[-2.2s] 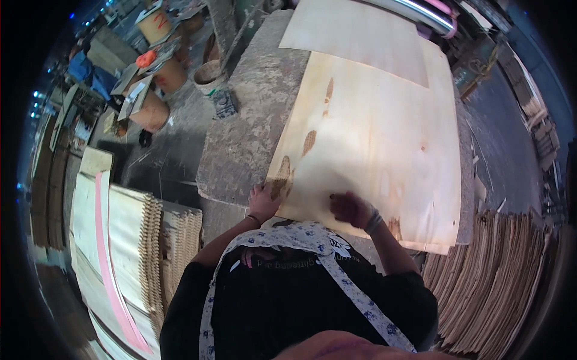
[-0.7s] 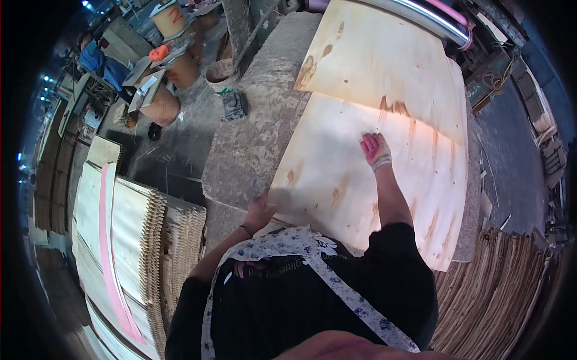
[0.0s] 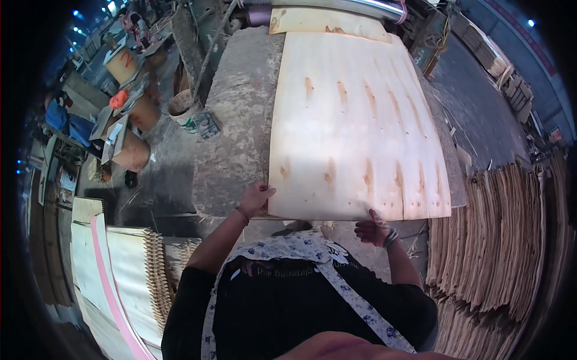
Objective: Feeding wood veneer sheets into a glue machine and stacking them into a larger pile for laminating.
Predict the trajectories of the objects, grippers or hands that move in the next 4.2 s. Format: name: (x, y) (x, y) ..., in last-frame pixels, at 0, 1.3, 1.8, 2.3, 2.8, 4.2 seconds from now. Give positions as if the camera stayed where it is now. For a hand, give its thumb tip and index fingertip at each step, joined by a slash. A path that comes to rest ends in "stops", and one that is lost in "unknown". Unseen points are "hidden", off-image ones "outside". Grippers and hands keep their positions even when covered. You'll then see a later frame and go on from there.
pale veneer sheet with rows of brown streaks: (356, 121) (355, 34) (355, 34) hidden hidden hidden
left hand: (271, 190)/(268, 192) (256, 209)/(256, 207) (339, 209)/(341, 209) (425, 256)/(425, 256) (488, 256)/(486, 257) unknown
right hand: (371, 211)/(357, 227) (328, 119)/(321, 123) (412, 250)/(402, 247) (467, 324)/(464, 316) (509, 324)/(509, 314) unknown

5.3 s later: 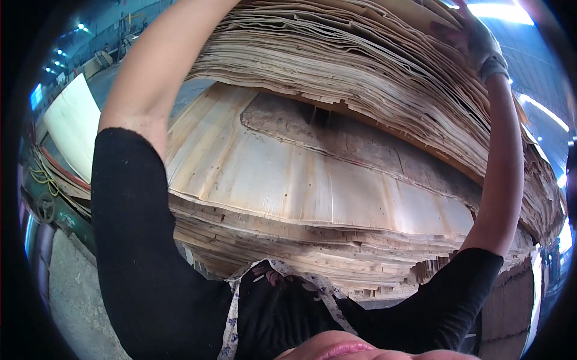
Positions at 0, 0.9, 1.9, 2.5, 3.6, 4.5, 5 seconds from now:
bundle of yellowish veneer sheets: (388, 11) (491, 63) (383, 7) (367, 3) (286, 327) outside (241, 318)

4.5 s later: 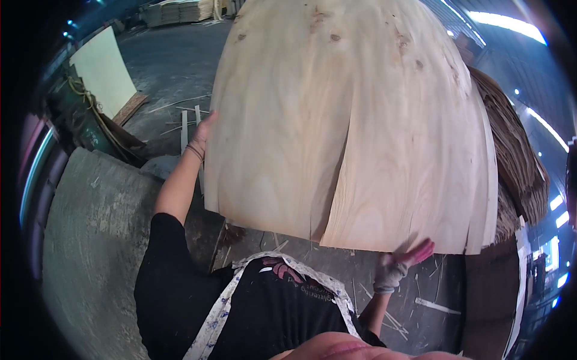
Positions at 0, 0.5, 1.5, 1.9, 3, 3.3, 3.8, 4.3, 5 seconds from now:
bundle of yellowish veneer sheets: (352, 117) (345, 103) (186, 155) (149, 313) (127, 304) (100, 281) stops
left hand: (214, 112)/(230, 114) (227, 133)/(234, 132) (179, 345)/(171, 336) outside (220, 281)/(195, 266) (218, 177)/(205, 157) (342, 18)/(343, 7) (384, 5)/outside outside
right hand: (396, 242)/(432, 238) (392, 222)/(382, 211) (336, 241)/(312, 240) (282, 282)/(266, 285) (300, 178)/(289, 170) (420, 50)/(416, 46) (417, 30)/(424, 18) (430, 17)/(431, 6) (408, 19)/(413, 14)

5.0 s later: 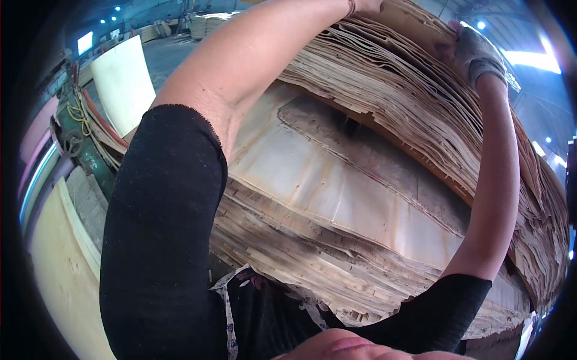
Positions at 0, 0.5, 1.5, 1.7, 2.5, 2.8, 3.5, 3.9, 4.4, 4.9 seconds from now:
bundle of pinkish veneer sheets: (415, 27) (407, 51) outside outside (262, 339) (288, 267) (228, 274) (95, 346) (101, 342) hidden
left hand: (377, 2)/outside (363, 30)/(364, 31) unknown
right hand: (443, 45)/(452, 35) (454, 88)/(457, 85) unknown

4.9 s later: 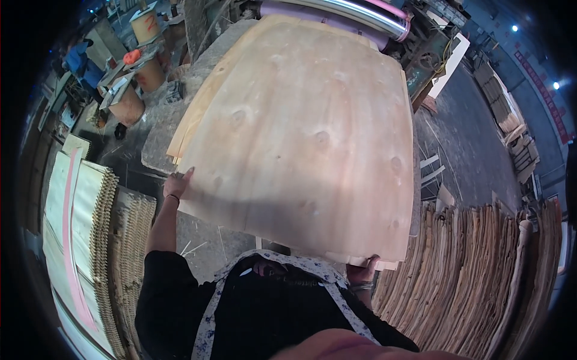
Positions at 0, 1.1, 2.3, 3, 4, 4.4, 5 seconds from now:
bundle of pinkish veneer sheets: (302, 139) (286, 123) (233, 102) stops
pinkish veneer sheet with round knots: hidden hidden (176, 76) (263, 53) (264, 3) hidden hidden
pinkish veneer sheet with round knots: hidden hidden hidden (255, 143) (236, 73) (271, 59) (291, 37)
pinkish veneer sheet with a split: hidden hidden hidden hidden hidden (260, 160) (263, 112)
left hand: (193, 172)/(176, 175) (180, 140)/(173, 137) (168, 124)/(164, 119) (191, 149)/(183, 141) (179, 123)/(179, 110) (176, 138)/(176, 131) (186, 144)/(181, 134)
right hand: (382, 257)/(370, 245) (372, 210)/(351, 210) (281, 164)/(269, 168) (288, 89)/(281, 93) (285, 172)/(269, 174) (284, 127)/(283, 130) (282, 121)/(279, 120)

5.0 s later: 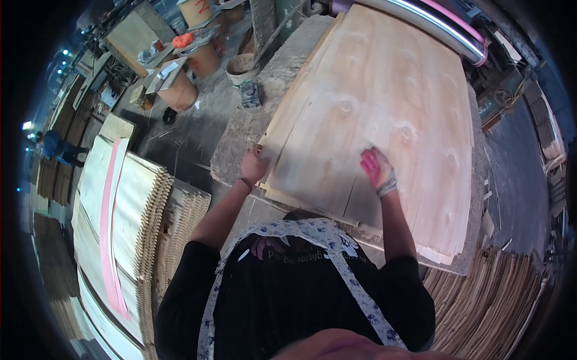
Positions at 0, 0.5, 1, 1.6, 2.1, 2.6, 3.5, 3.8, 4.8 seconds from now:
pinkish veneer sheet with a split: (370, 148) (376, 130) (375, 125) (386, 70) (385, 25) (385, 25) hidden hidden hidden
veneer sheet with pale patches: hidden hidden hidden (351, 164) (365, 139) (363, 121) (390, 80) (395, 58) (395, 58)
beige streaked veneer sheet: hidden hidden hidden hidden hidden hidden (350, 178) (366, 155) (375, 116)
left hand: (267, 159)/(261, 147) (265, 145)/(265, 135) (244, 154)/(246, 144) (260, 169)/(256, 156) (262, 153)/(258, 147) (257, 135)/(255, 126) (263, 166)/(258, 155) (270, 163)/(266, 154) (245, 149)/(246, 145)
right hand: (379, 152)/(373, 148) (370, 224)/(352, 227) (376, 214)/(367, 222) (382, 120)/(376, 120) (368, 202)/(354, 201) (383, 217)/(366, 219) (397, 133)/(390, 131) (380, 176)/(373, 169) (378, 197)/(371, 201)

